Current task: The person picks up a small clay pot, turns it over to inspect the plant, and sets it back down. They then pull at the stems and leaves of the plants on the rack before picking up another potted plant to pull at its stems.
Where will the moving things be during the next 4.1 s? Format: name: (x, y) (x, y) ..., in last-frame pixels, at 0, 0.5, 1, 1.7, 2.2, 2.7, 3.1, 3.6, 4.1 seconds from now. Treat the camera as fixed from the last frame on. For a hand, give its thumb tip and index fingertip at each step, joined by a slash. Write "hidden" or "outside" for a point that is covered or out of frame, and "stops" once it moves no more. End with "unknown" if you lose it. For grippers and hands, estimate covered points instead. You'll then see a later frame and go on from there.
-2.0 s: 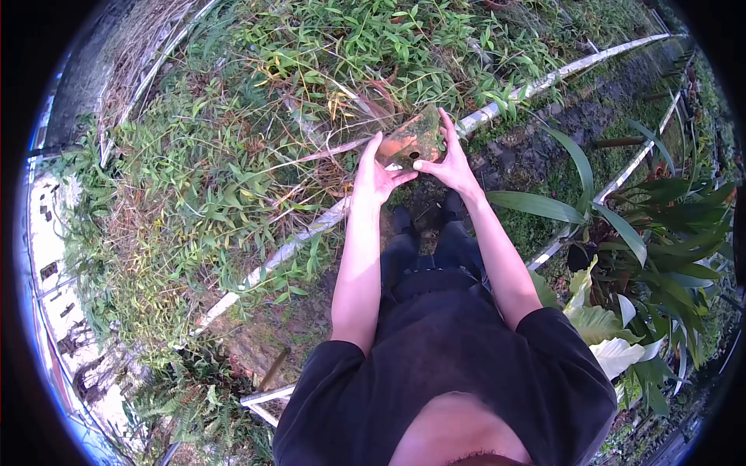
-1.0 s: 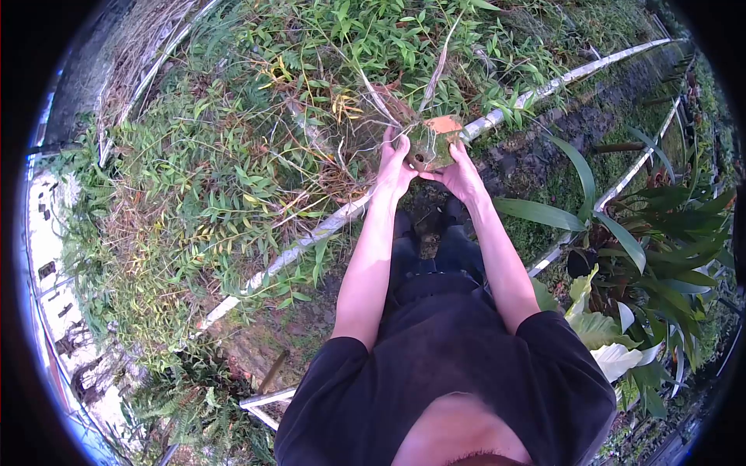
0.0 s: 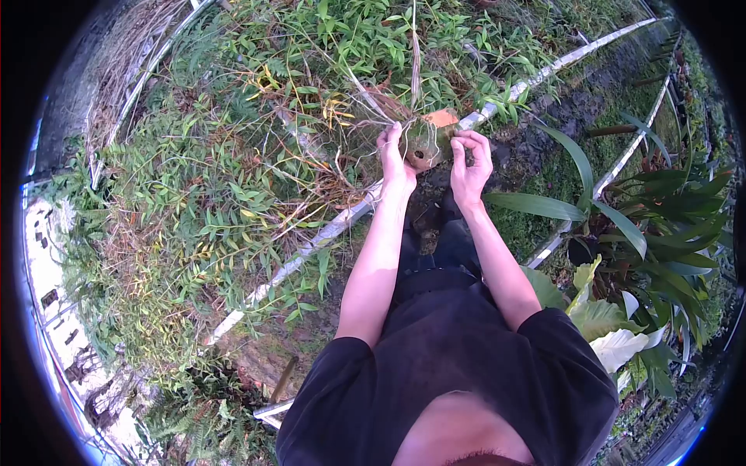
small mossy clay pot with reddish-stemmed plant: (425, 140) (431, 139) (431, 140) (424, 139) (417, 158) (413, 165) (415, 169) (428, 160) (410, 148)
left hand: (395, 127)/(397, 128) (394, 123)/(413, 122) (401, 124)/(402, 128) (390, 135)/(391, 123) (378, 140)/(391, 132) (368, 156)/(389, 145) (380, 159)/(395, 151) (398, 176)/(399, 165) (390, 163)/(375, 155)
right hand: (455, 142)/(457, 140) (437, 157)/(442, 146) (444, 157)/(465, 122) (415, 163)/(461, 112) (456, 164)/(467, 144) (444, 135)/(431, 142) (439, 154)/(433, 147) (449, 154)/(445, 140) (426, 147)/(420, 134)

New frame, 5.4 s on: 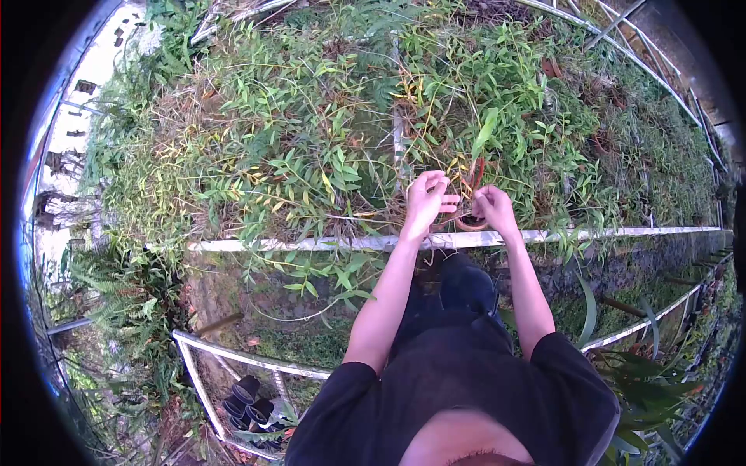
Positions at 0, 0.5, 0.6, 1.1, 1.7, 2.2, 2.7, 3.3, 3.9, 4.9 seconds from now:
left hand: (443, 180)/(443, 173) (404, 76)/(390, 77) (409, 72)/(394, 68) (389, 83)/(390, 87) (393, 73)/(396, 79) (402, 70)/(403, 78) (403, 72)/(404, 78) (404, 71)/(403, 76) (393, 79)/(393, 82) (386, 89)/(388, 90)
right hand: (477, 192)/(476, 200) (441, 98)/(444, 94) (434, 87)/(436, 78) (405, 89)/(402, 81) (409, 83)/(410, 81) (411, 81)/(412, 77) (418, 76)/(419, 79) (425, 49)/(425, 54) (467, 147)/(452, 136) (413, 70)/(414, 66)

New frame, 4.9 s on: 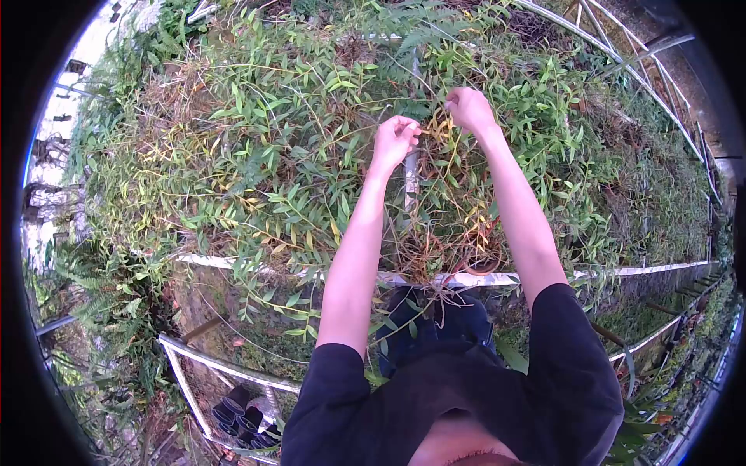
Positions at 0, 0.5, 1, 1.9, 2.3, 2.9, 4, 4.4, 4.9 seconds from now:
clay pot with long green and yellow-leaved stems: (437, 146) (437, 146) (437, 160) (443, 158) (433, 165) (434, 173) (442, 171) (433, 175) (431, 175)
left hand: (414, 125)/(416, 125) (413, 141)/(409, 141) (421, 148)/(422, 156) (421, 164)/(420, 163) (410, 166)/(406, 171) (410, 180)/(410, 183) (415, 178)/(416, 181) (415, 179)/(417, 179) (412, 184)/(413, 183)
right hand: (448, 104)/(449, 98) (456, 108)/(461, 96) (533, 186)/(529, 179) (546, 193)/(541, 191) (537, 193)/(533, 189) (495, 208)/(490, 203) (469, 190)/(466, 181) (457, 179)/(456, 179) (450, 180)/(453, 176)

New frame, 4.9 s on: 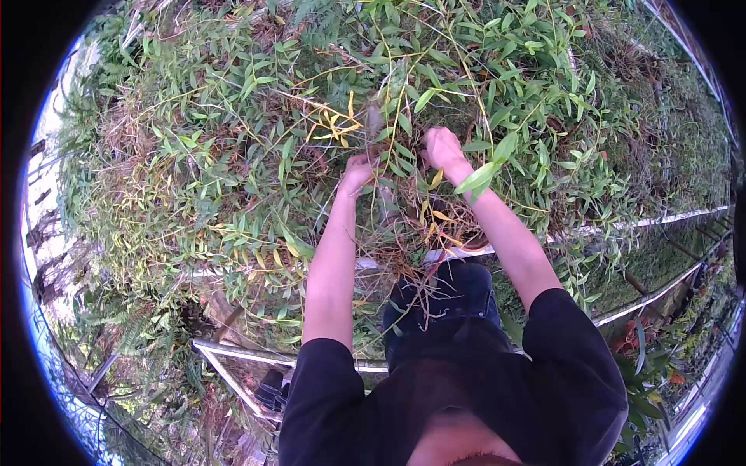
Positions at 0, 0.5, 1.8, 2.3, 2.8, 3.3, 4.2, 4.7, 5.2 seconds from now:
left hand: (381, 161)/(383, 157) (382, 159)/(382, 154) (379, 158)/(378, 156) (384, 158)/(384, 158) (395, 162)/(388, 157) (369, 182)/(364, 181) (344, 341)/(343, 339) (312, 363)/(311, 357) (272, 300)/(268, 296)
right hand: (424, 149)/(428, 144) (427, 146)/(428, 144) (422, 159)/(427, 155) (439, 143)/(437, 146) (450, 132)/(461, 127) (438, 170)/(444, 158) (371, 315)/(378, 307) (326, 362)/(309, 348) (286, 345)/(285, 332)

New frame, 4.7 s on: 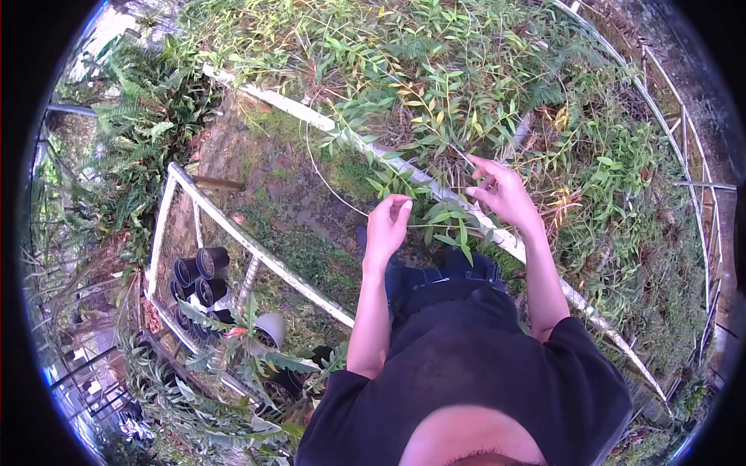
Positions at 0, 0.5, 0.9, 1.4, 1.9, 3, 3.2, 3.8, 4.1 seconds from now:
left hand: (409, 203)/(406, 200) (359, 155)/(353, 152) (382, 145)/(371, 142) (367, 142)/(367, 145) (346, 155)/(355, 165) (324, 135)/(326, 131) (342, 133)/(345, 130) (344, 129)/(349, 126) (318, 103)/(319, 107)
right hand: (472, 188)/(469, 164) (369, 181)/(376, 172) (377, 170)/(384, 169) (375, 166)/(381, 168) (342, 161)/(347, 158) (352, 160)/(368, 155) (398, 149)/(407, 160) (402, 146)/(411, 153) (365, 149)/(379, 151)

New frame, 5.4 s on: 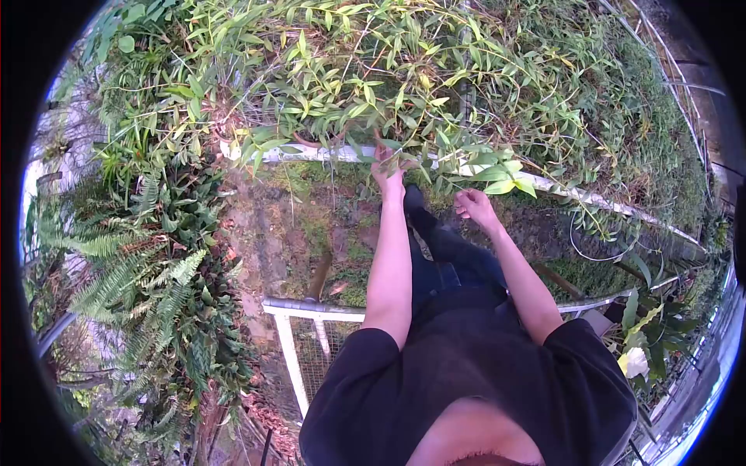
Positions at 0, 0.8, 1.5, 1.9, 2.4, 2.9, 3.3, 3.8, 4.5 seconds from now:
left hand: (392, 152)/(381, 142) (367, 172)/(360, 165) (359, 173)/(357, 170) (362, 169)/(359, 165) (361, 156)/(364, 160) (368, 161)/(368, 155) (383, 157)/(378, 149) (386, 165)/(373, 149) (387, 180)/(383, 183)
right hand: (457, 194)/(455, 197) (425, 170)/(418, 164) (454, 176)/(441, 170) (425, 150)/(423, 145) (435, 167)/(432, 159) (428, 159)/(426, 145) (422, 162)/(427, 154) (434, 185)/(439, 177) (468, 180)/(467, 176)

